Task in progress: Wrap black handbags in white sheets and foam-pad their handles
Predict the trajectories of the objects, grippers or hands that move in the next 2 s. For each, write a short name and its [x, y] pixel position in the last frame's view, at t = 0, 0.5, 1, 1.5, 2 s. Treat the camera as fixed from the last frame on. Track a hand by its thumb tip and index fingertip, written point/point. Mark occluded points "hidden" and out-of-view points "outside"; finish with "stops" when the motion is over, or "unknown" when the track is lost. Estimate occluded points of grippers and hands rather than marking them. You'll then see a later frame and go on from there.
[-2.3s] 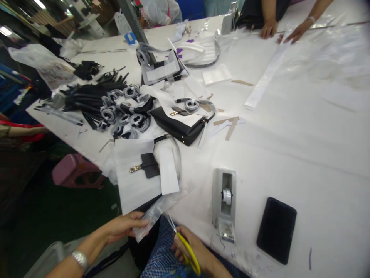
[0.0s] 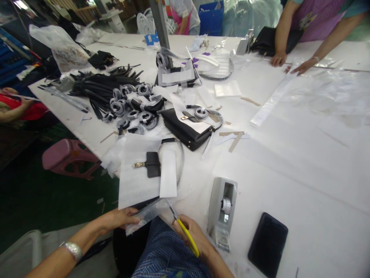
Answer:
yellow-handled scissors: [184, 229] [182, 225] [182, 226] [185, 230] [191, 237]
clear plastic sleeve: [146, 215] [146, 216] [147, 216] [137, 220] [149, 211]
left hand: [140, 220]/[141, 221] [140, 220]/[141, 221] [146, 222]/[144, 209] [167, 203]/[167, 193] [170, 211]/[171, 201]
right hand: [174, 224]/[175, 229] [174, 224]/[179, 233] [172, 229]/[177, 232] [175, 233]/[179, 235] [182, 239]/[185, 236]

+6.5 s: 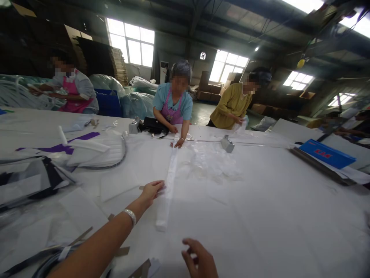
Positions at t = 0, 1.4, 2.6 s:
long white foam strip: [168, 189] [168, 190] [172, 174]
left hand: [163, 181]/[164, 182] [169, 187]/[166, 188] [169, 194]/[166, 197]

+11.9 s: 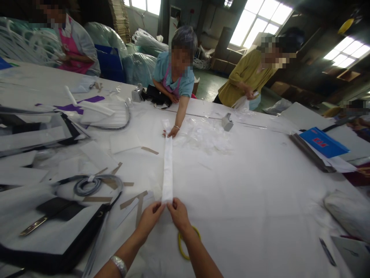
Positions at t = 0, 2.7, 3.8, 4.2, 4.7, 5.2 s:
long white foam strip: [168, 171] [164, 202] [167, 182] [167, 180] [168, 180] [170, 206]
black handbag with white sheet: hidden [156, 174] [164, 182] [157, 183] [156, 184] [157, 176]
left hand: [166, 204]/[165, 207] [154, 185]/[154, 183] [162, 198]/[181, 196] [160, 196]/[177, 190] [159, 198]/[173, 190] [160, 188]/[173, 181]
right hand: [168, 204]/[168, 206] [166, 206]/[166, 209] [167, 211]/[167, 216] [168, 208]/[166, 212] [172, 214]/[175, 205] [175, 233]/[173, 231]

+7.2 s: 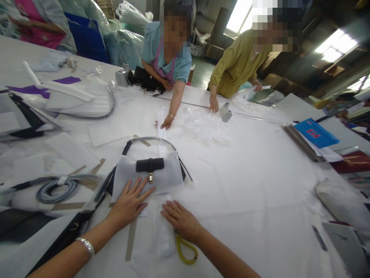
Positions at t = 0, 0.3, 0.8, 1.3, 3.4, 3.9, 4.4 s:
long white foam strip: [166, 207] [166, 207] [166, 207] [166, 207] [163, 158] [163, 156] [165, 166]
right hand: [172, 222]/[162, 214] [169, 223]/[165, 223] [177, 210]/[171, 200] [160, 226]/[152, 226] [168, 157]/[170, 144] [167, 157]/[170, 145] [168, 158]/[175, 144]

